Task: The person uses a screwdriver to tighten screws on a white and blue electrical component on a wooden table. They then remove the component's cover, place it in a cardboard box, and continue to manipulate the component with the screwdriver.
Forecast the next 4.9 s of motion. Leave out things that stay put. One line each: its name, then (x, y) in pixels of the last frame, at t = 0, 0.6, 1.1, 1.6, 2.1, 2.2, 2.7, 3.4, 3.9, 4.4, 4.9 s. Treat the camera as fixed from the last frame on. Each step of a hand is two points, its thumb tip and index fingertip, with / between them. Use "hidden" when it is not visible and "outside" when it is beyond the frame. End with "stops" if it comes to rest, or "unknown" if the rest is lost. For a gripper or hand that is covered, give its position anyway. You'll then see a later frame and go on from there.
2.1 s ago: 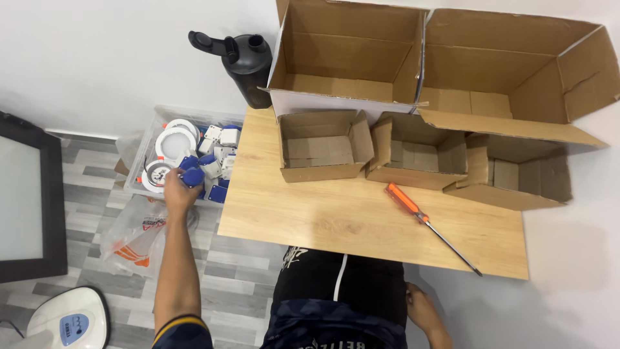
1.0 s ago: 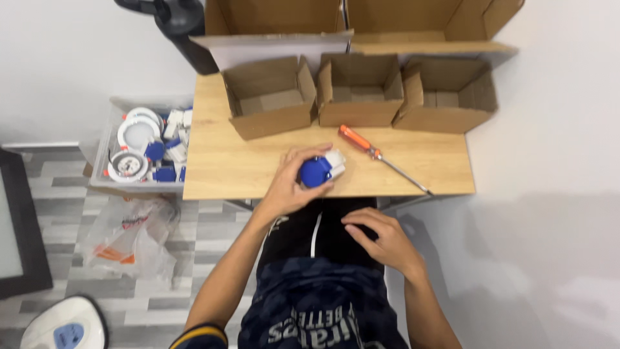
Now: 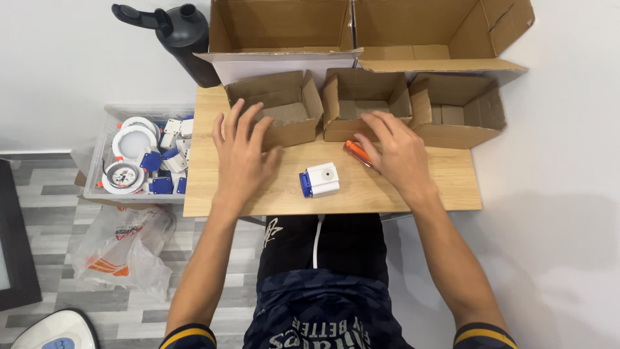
left hand: (274, 148)/(271, 119) (281, 154)/(274, 136) (333, 196)/(323, 170) stops
right hand: (359, 137)/(363, 119) (348, 150)/(348, 137) (322, 177)/(321, 173) (320, 179)/(322, 173) (327, 184)/(308, 183) (319, 185)/(315, 172) (320, 184)/(317, 168) (320, 180)/(318, 174) (328, 189)/(311, 178) (329, 179)/(317, 180) (322, 183)/(319, 178)

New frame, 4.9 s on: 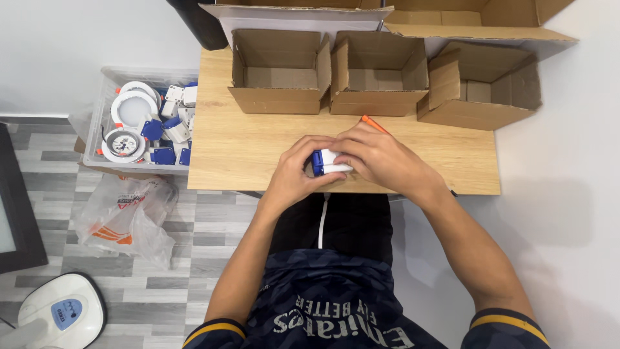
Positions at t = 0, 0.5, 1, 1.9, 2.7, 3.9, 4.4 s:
orange-handled screwdriver: (380, 128) (380, 128) (380, 128) (380, 128) (385, 139) (431, 177) (407, 200)
small round white cap: hidden hidden (341, 152) (370, 96) hidden hidden hidden
right hand: (336, 159)/(333, 153) (340, 160)/(333, 155) (336, 162)/(332, 147) (373, 103)/(365, 90) (369, 142)/(373, 124) (441, 223)/(453, 185) (425, 214)/(422, 201)

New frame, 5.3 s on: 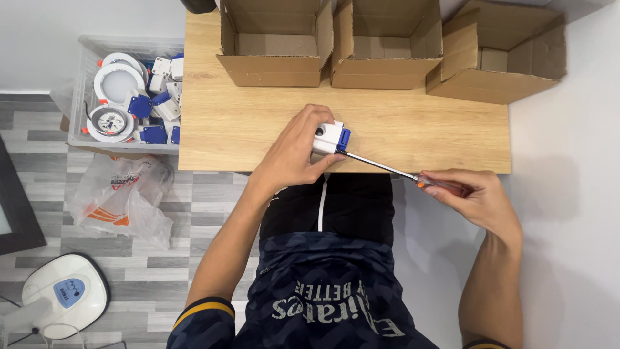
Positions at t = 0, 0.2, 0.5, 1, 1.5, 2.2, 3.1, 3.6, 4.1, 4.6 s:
white and blue electrical socket: (330, 138) (330, 139) (332, 133) (329, 125) stops
orange-handled screwdriver: (414, 177) (417, 172) (418, 161) (418, 149) (417, 150) (417, 151) stops
left hand: (343, 157)/(332, 126) (343, 156)/(332, 126) (341, 152)/(333, 119) (340, 143)/(331, 110) stops
right hand: (430, 195)/(425, 175) (427, 191)/(430, 174) (462, 154)/(450, 145) (442, 163)/(452, 147) (453, 147)/(443, 147) (455, 145)/(446, 150) (450, 157)/(449, 148) (463, 144)/(442, 154) (450, 165)/(463, 151) (455, 161)/(454, 149)

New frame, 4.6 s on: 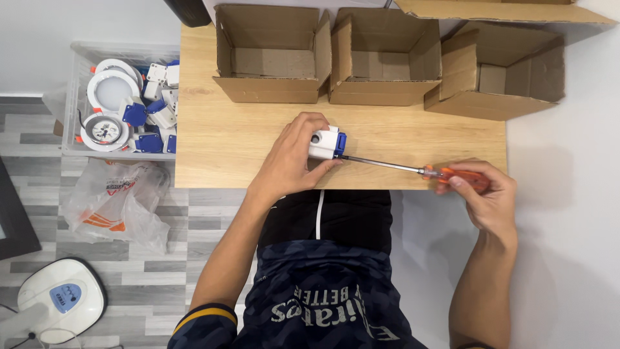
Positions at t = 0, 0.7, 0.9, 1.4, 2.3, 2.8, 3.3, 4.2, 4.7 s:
orange-handled screwdriver: (418, 171) (416, 172) (416, 169) (414, 173) (417, 179) (421, 176) (436, 160) (403, 182) (442, 168)
small metal screw: hidden hidden hidden hidden (336, 159) (341, 158) (294, 49) hidden hidden
left hand: (340, 162)/(327, 130) (341, 162)/(328, 130) (340, 162)/(327, 130) (341, 162)/(327, 129) (336, 163)/(326, 131) (341, 156)/(343, 153) (297, 66)/(291, 35) (343, 165)/(356, 167) (336, 162)/(339, 130)
right hand: (452, 180)/(451, 168) (447, 175)/(442, 169) (441, 185)/(451, 170) (445, 178)/(440, 172) (441, 198)/(450, 188) (446, 197)/(459, 187) (473, 184)/(469, 168) (441, 195)/(432, 180) (483, 189)/(478, 177)

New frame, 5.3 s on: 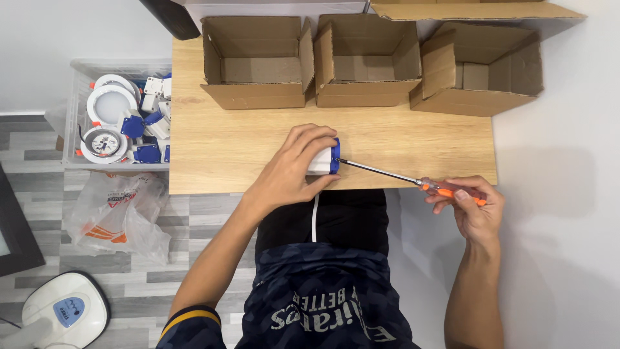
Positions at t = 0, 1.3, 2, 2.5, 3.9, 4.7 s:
right hand: (458, 192)/(449, 182) (455, 187)/(445, 179) (471, 167)/(442, 182) (456, 168)/(444, 203) (444, 186)/(452, 173) (443, 179)/(443, 168)

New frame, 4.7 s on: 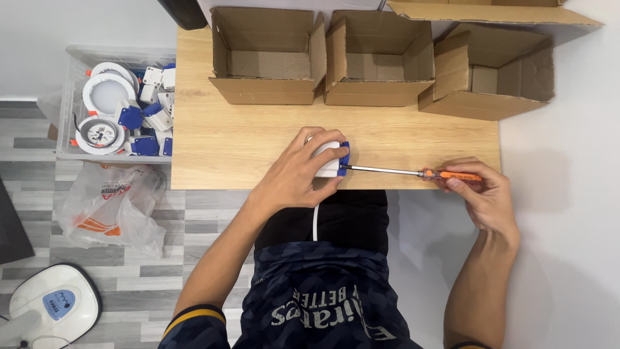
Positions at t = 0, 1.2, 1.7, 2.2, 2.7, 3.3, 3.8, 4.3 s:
right hand: (449, 182)/(450, 171) (439, 193)/(454, 160) (454, 187)/(457, 177) (467, 168)/(446, 179) (452, 188)/(463, 177) (452, 190)/(462, 181) (453, 190)/(458, 179) (457, 193)/(473, 192)

